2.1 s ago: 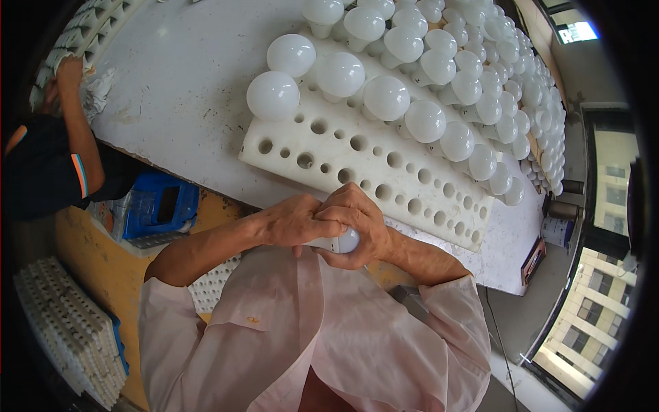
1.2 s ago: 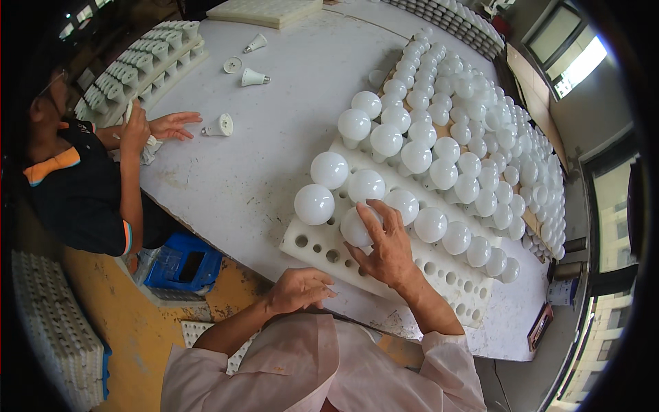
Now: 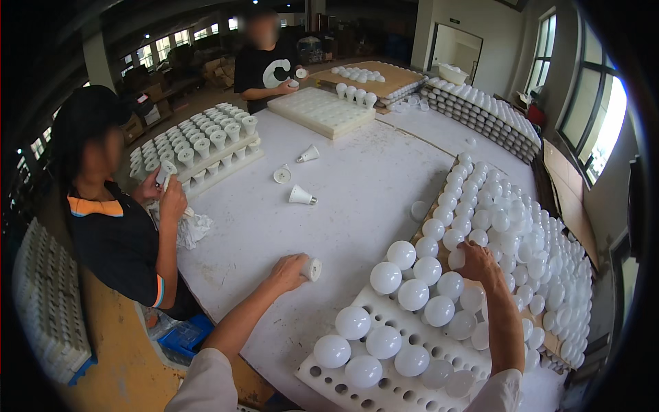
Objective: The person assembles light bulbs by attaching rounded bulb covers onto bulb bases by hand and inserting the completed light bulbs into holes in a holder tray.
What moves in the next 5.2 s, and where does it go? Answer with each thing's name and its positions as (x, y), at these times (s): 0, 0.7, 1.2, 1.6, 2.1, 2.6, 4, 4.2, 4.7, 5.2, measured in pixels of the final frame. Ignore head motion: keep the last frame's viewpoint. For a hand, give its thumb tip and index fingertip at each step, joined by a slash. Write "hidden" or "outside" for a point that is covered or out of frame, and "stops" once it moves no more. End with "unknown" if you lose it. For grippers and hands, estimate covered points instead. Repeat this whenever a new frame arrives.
white bulb base: (310, 269) (246, 345) (255, 354) (257, 352) (259, 347) (253, 373) outside outside outside outside
rounded white bulb cover: (457, 259) outside outside outside outside outside outside outside outside outside
left hand: (306, 279)/(307, 257) (282, 330)/(283, 317) (286, 331)/(286, 319) (285, 332)/(285, 320) (284, 329)/(284, 318) (265, 351)/(268, 334) outside outside outside outside
right hand: (460, 271)/(464, 244) outside/(458, 387) outside outside/(386, 409) outside/(391, 396) outside/(403, 402) outside outside outside outside/(378, 402)

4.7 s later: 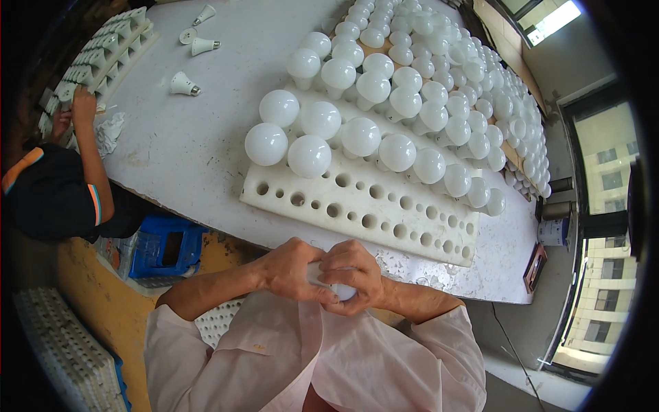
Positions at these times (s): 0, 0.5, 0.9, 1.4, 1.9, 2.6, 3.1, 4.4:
white bulb base: (316, 276) (315, 242) (347, 178) hidden hidden hidden hidden hidden
rounded white bulb cover: (343, 285) (342, 229) (364, 173) (350, 167) stops
white bulb base: (183, 84) (183, 84) (183, 84) (183, 84) (236, 72) (199, 97) (114, 230) (311, 360)
rounded white bulb cover: hidden hidden hidden hidden (424, 69) (485, 68) (502, 121) (369, 218)
left hand: (332, 299)/(325, 267) (322, 227)/(332, 244) (239, 192)/(231, 169) (225, 140)/(195, 118) (234, 119)/(235, 93) (237, 129)/(221, 117) (207, 200)/(207, 179) (309, 271)/(315, 230)
right hand: (325, 287)/(325, 274) (326, 253)/(344, 204) (357, 194)/(365, 156) (431, 117)/(449, 83) (419, 79)/(419, 58) (499, 64)/(491, 57) (516, 133)/(518, 96) (366, 256)/(360, 186)

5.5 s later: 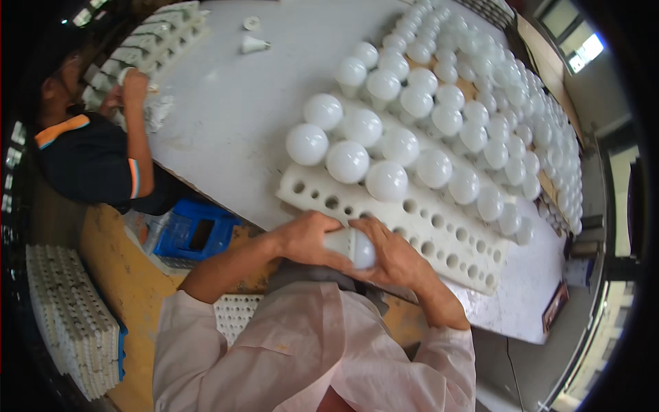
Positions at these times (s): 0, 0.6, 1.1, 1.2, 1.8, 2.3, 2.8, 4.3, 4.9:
white bulb base: (339, 243) (344, 255) (345, 265) (351, 270) (357, 266) hidden hidden hidden hidden
rounded white bulb cover: (364, 250) (360, 258) (360, 276) (367, 279) (383, 260) (432, 206) stops
white bulb base: hidden hidden hidden hidden (279, 87) (279, 87) (279, 87) (369, 251) (361, 256)
rounded white bulb cover: hidden hidden hidden hidden hidden hidden (509, 120) (425, 251) (394, 265)
left hand: (350, 269)/(342, 243) (361, 268)/(362, 253) (358, 281)/(342, 268) (362, 282)/(340, 274) (369, 243)/(379, 264) (314, 228)/(325, 214) (279, 109)/(277, 84) (369, 284)/(386, 254) (359, 286)/(369, 256)
right hand: (355, 271)/(361, 222) (353, 270)/(356, 237) (346, 275)/(350, 253) (349, 277)/(352, 261) (363, 278)/(395, 238) (431, 231)/(452, 197) (502, 127)/(506, 111) (434, 275)/(423, 218) (379, 294)/(392, 236)

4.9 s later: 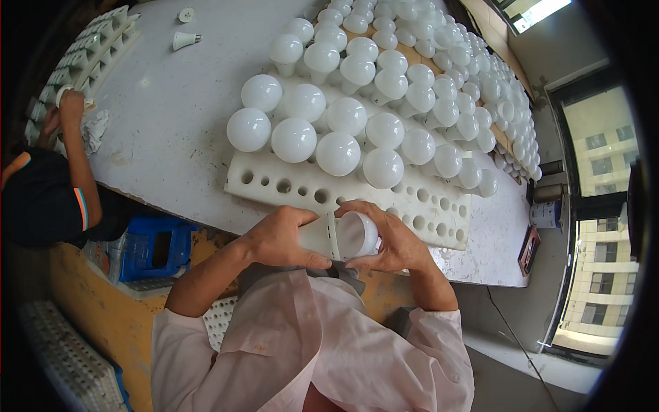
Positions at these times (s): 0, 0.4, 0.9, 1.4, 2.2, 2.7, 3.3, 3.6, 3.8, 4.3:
white bulb base: (320, 237) (322, 235) (324, 255) (334, 244) (412, 204) hidden hidden hidden hidden hidden
rounded white bulb cover: (356, 235) (345, 243) (332, 261) (350, 259) (436, 216) (417, 174) stops
white bulb base: hidden hidden hidden (187, 81) (187, 81) (187, 81) (180, 69) (176, 70) (166, 83) (178, 204)
rounded white bulb cover: hidden hidden hidden hidden hidden hidden (456, 83) (460, 80) (493, 85) (489, 182)
left hand: (324, 266)/(326, 232) (320, 266)/(316, 240) (326, 268)/(323, 252) (343, 263)/(323, 252) (327, 245)/(336, 244) (254, 250)/(268, 234) (186, 80)/(167, 75) (185, 76)/(163, 73) (178, 83)/(168, 84) (176, 235)/(199, 187)
right hand: (348, 269)/(347, 204) (333, 272)/(328, 216) (324, 271)/(318, 235) (330, 259)/(331, 242) (401, 226)/(446, 200) (455, 161)/(471, 138) (463, 95)/(457, 74) (464, 91)/(462, 69) (484, 83)/(494, 68) (494, 203)/(492, 156)

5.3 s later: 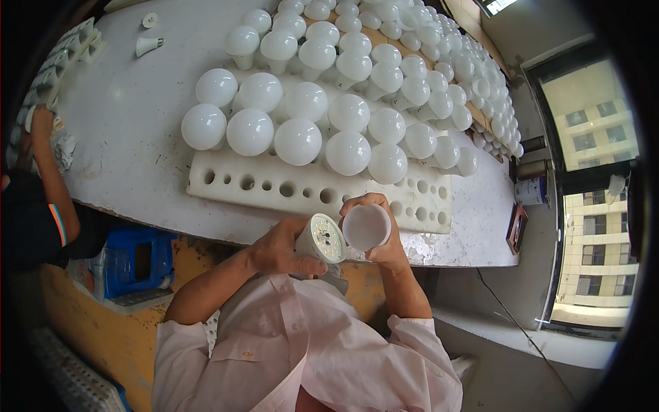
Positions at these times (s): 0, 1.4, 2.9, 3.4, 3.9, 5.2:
white bulb base: (321, 239) (313, 275) hidden hidden hidden hidden
rounded white bulb cover: (367, 227) (336, 281) (417, 174) stops
white foam holder tray with holes: (324, 146) (324, 146) (329, 158) (331, 155) (324, 158) (327, 162)
left hand: (326, 272)/(331, 248) (327, 291)/(319, 270) (217, 213)/(181, 181) (214, 204)/(182, 171) (214, 213)/(184, 181) (207, 205)/(183, 184)
right hand: (366, 260)/(360, 203) (321, 284)/(317, 271) (410, 238)/(444, 212) (406, 236)/(440, 212) (468, 189)/(483, 179) (455, 123)/(453, 124)

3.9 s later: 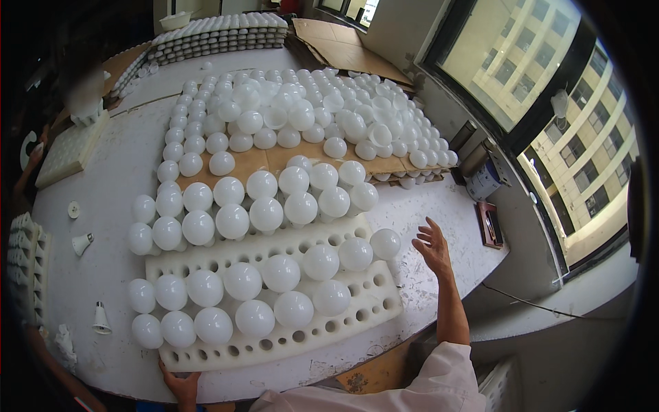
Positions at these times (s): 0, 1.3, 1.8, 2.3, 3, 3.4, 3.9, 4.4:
white bulb base: (101, 319) (101, 319) (101, 319) (101, 319) (90, 274) (137, 360) (150, 367) (276, 397)
rounded white bulb cover: hidden hidden (389, 135) (405, 154) (412, 234) (422, 249) (435, 269) (339, 369)
white foam holder tray with holes: (266, 290) (268, 296) (253, 291) (248, 289) stops
left hand: (201, 369)/(166, 351) (193, 364)/(167, 353) (203, 365)/(170, 347) (115, 301)/(100, 296) (104, 276)/(98, 277) (155, 353)/(142, 342) (170, 370)/(163, 358) outside/(287, 394)
right hand: (413, 244)/(426, 221) (376, 179)/(376, 179) (377, 140)/(397, 128) (397, 158)/(407, 143) (400, 239)/(407, 221) (394, 252)/(402, 234) (424, 269)/(441, 255) (346, 392)/(339, 339)

